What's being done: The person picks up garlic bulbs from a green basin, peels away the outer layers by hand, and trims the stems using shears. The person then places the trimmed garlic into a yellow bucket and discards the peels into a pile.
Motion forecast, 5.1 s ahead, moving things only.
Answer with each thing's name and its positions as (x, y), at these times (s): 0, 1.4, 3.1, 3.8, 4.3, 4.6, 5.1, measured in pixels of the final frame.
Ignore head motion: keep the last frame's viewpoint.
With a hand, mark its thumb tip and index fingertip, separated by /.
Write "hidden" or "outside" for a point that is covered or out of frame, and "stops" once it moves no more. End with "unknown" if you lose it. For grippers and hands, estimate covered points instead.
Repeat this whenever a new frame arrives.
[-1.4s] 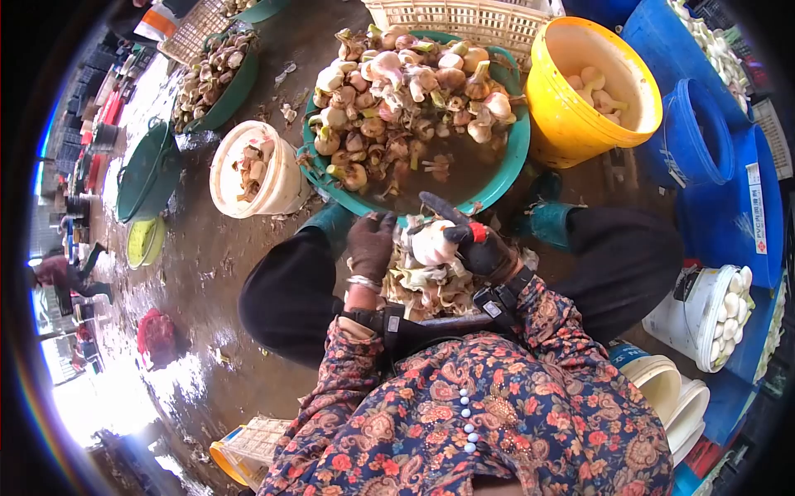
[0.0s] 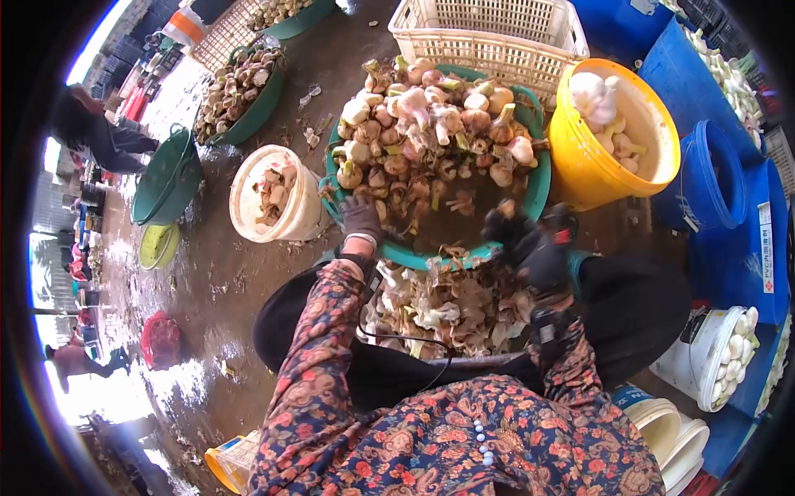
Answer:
red-handled cutting tool: hidden (470, 268) (507, 247) (512, 238) (489, 242) (479, 252) (487, 255)
garlic bulb: hidden (447, 268) (486, 256) (484, 246) hidden hidden hidden
garlic bulb: hidden hidden hidden hidden (444, 235) (455, 248) (452, 252)
left hand: (385, 225)/(369, 196) (453, 293)/(440, 262) (405, 312)/(410, 309) (448, 273)/(443, 267) (439, 240)/(447, 228) (469, 262)/(460, 237) (454, 272)/(454, 249)
right hand: (572, 212)/(512, 202) (461, 260)/(458, 266) (508, 231)/(479, 245) (517, 220)/(494, 229) (486, 225)/(459, 251) (473, 234)/(463, 245) (477, 243)/(460, 250)

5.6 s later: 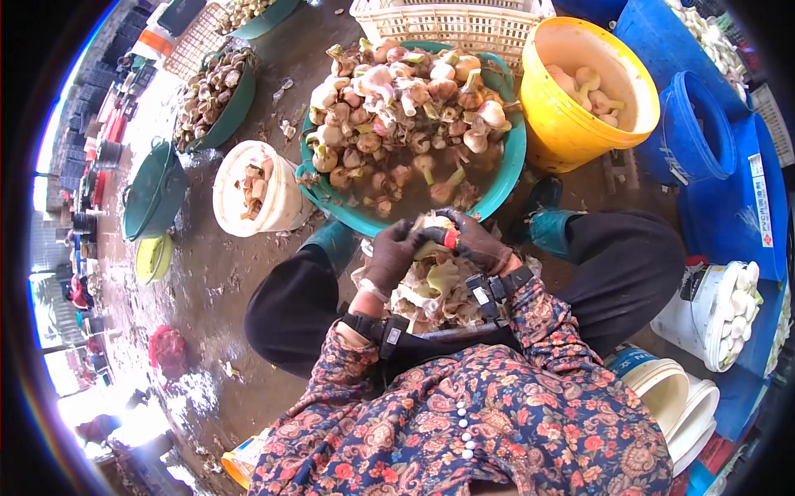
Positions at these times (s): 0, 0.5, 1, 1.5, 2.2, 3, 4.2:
red-handled cutting tool: (451, 237) (451, 230) (482, 209) (476, 218) (460, 221) (455, 247) (477, 213)
garlic bulb: (435, 229) (425, 235) (460, 214) (579, 61) hidden hidden hidden
garlic bulb: hidden hidden hidden hidden (430, 225) (424, 228) (447, 220)
left hand: (424, 236)/(422, 224) (403, 237)/(402, 217) (410, 277)/(405, 267) (420, 199)/(397, 206) (443, 245)/(433, 215) (411, 228)/(409, 216) (415, 223)/(421, 227)
right hand: (430, 233)/(428, 218) (432, 229)/(429, 218) (477, 197)/(458, 201) (483, 213)/(479, 215) (446, 209)/(443, 218) (433, 248)/(421, 209) (468, 201)/(448, 203)

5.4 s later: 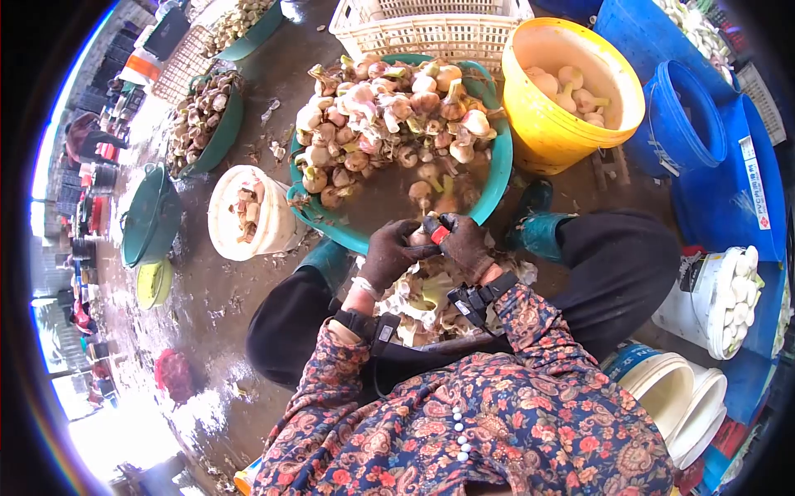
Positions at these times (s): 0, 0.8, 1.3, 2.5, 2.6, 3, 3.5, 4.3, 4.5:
red-handled cutting tool: (439, 233) (440, 240) (429, 272) (461, 224) (445, 232) (468, 220) (460, 219) (454, 231) (456, 236)
small garlic bulb: (420, 236) (408, 246) (401, 253) (441, 231) (426, 245) (448, 235) (460, 242) (447, 260) (446, 267)
garlic bulb: hidden hidden hidden hidden hidden hidden (425, 216) (413, 233) (422, 240)
left hand: (434, 249)/(422, 225) (417, 262)/(419, 255) (397, 258)/(393, 240) (415, 303)/(404, 273) (424, 271)/(405, 242) (393, 263)/(398, 257) (435, 230)/(429, 216) (427, 246)/(420, 222) (436, 250)/(419, 221)
right hand: (427, 222)/(430, 228) (426, 251)/(427, 240) (409, 272)/(396, 237) (450, 220)/(438, 220) (437, 223)/(431, 231) (459, 215)/(446, 222) (446, 207)/(453, 224) (437, 229)/(429, 231) (431, 252)/(419, 235)

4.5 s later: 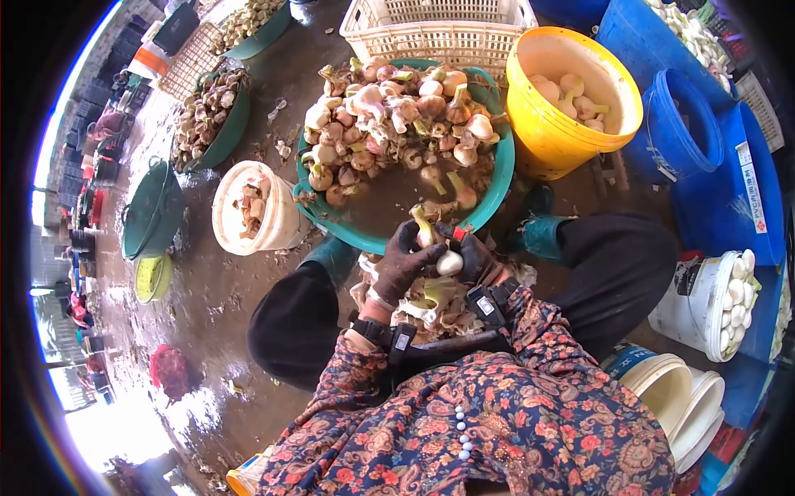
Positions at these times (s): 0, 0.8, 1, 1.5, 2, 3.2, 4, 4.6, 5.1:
red-handled cutting tool: (460, 233) (438, 262) (443, 246) (473, 221) (499, 140) (473, 234) (466, 252) (486, 223) (527, 190)
small garlic bulb: (450, 263) (444, 268) (443, 269) (456, 249) (454, 149) hidden hidden hidden hidden
garlic bulb: (427, 236) (416, 247) (415, 251) (442, 226) (450, 125) hidden hidden hidden hidden
garlic bulb: hidden (429, 210) (429, 210) (429, 210) hidden (452, 243) (432, 241) (460, 225) (484, 176)
left hand: (441, 246)/(424, 218) (405, 251)/(400, 235) (398, 242)/(400, 234) (407, 261)/(396, 242) (446, 216)/(441, 199) (464, 256)/(451, 229) (418, 238)/(418, 225) (413, 263)/(406, 258) (427, 217)/(417, 189)
right hand: (435, 248)/(424, 231) (426, 255)/(423, 226) (427, 252)/(423, 236) (452, 225)/(441, 217) (491, 123)/(463, 127) (468, 214)/(444, 238) (442, 242)/(430, 230) (472, 213)/(460, 226) (533, 165)/(490, 173)

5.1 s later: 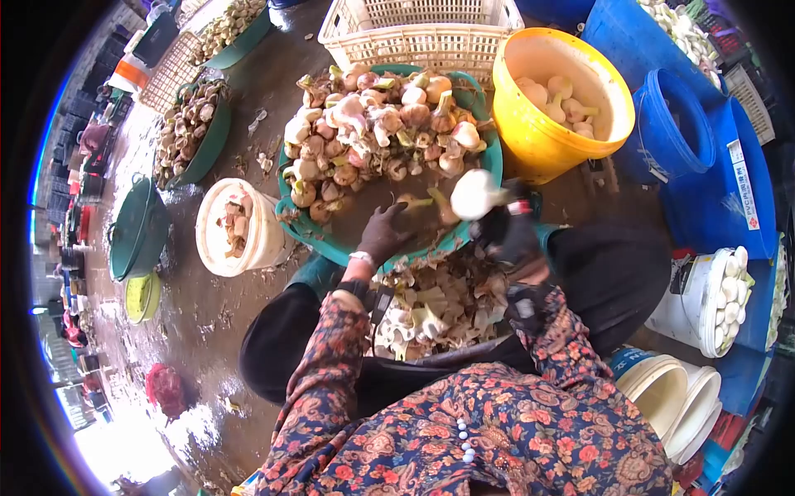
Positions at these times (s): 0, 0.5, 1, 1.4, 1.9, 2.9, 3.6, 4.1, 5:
red-handled cutting tool: (518, 207) (457, 232) (460, 243) (442, 261) (436, 265) (490, 219) (453, 248) (454, 258) hidden
garlic bulb: (407, 203) (439, 231) (422, 246) (423, 278) (403, 259) (466, 217) hidden hidden hidden
large garlic bulb: (447, 213) (447, 213) hidden hidden hidden hidden (430, 255) (422, 271) (415, 278)
left hand: (414, 232)/(403, 203) (452, 243)/(443, 222) (434, 264)/(420, 229) (422, 273)/(415, 260) (391, 256)/(397, 249) (461, 219)/(456, 215) (442, 269)/(430, 231) (445, 283)/(410, 234) (409, 259)/(416, 270)
right hand: (525, 180)/(479, 189) (451, 221)/(458, 231) (449, 235)/(425, 251) (422, 266)/(416, 263) (425, 261)/(423, 243) (477, 210)/(471, 213) (443, 238)/(449, 244) (425, 250)/(406, 253) (420, 299)/(410, 274)

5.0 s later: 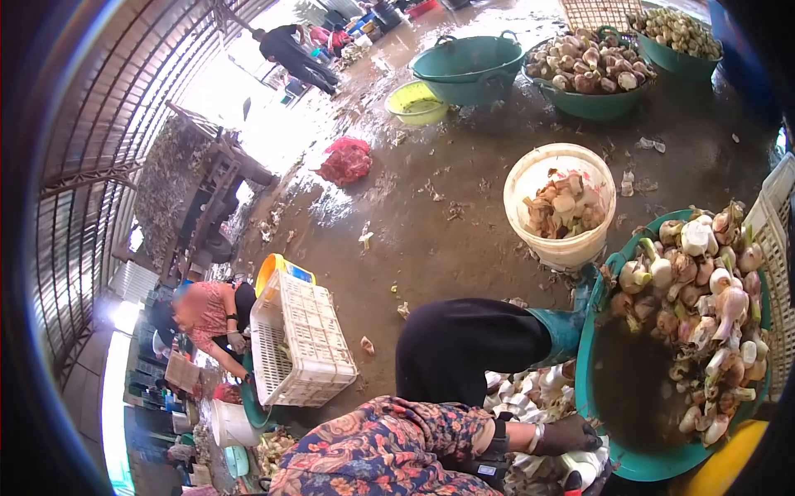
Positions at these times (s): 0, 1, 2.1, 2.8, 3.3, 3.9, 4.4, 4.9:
red-handled cutting tool: hidden outside hidden outside outside outside (608, 494) outside
large garlic bulb: (581, 469) (541, 484) (600, 485) (606, 488) (630, 493) (619, 473) (622, 472) (626, 471)
left hand: (598, 442)/(586, 448) (588, 448)/(577, 455) (583, 457)/(587, 444) (594, 487)/(622, 478) (524, 480)/(528, 463) outside (611, 472)/(609, 460) (599, 433)/(590, 431)
right hand: (558, 474)/(583, 453) outside (593, 470)/(591, 466) (625, 494)/(620, 486) outside/(636, 490) (635, 485)/(630, 475) (624, 482)/(626, 484) (633, 488)/(629, 487)

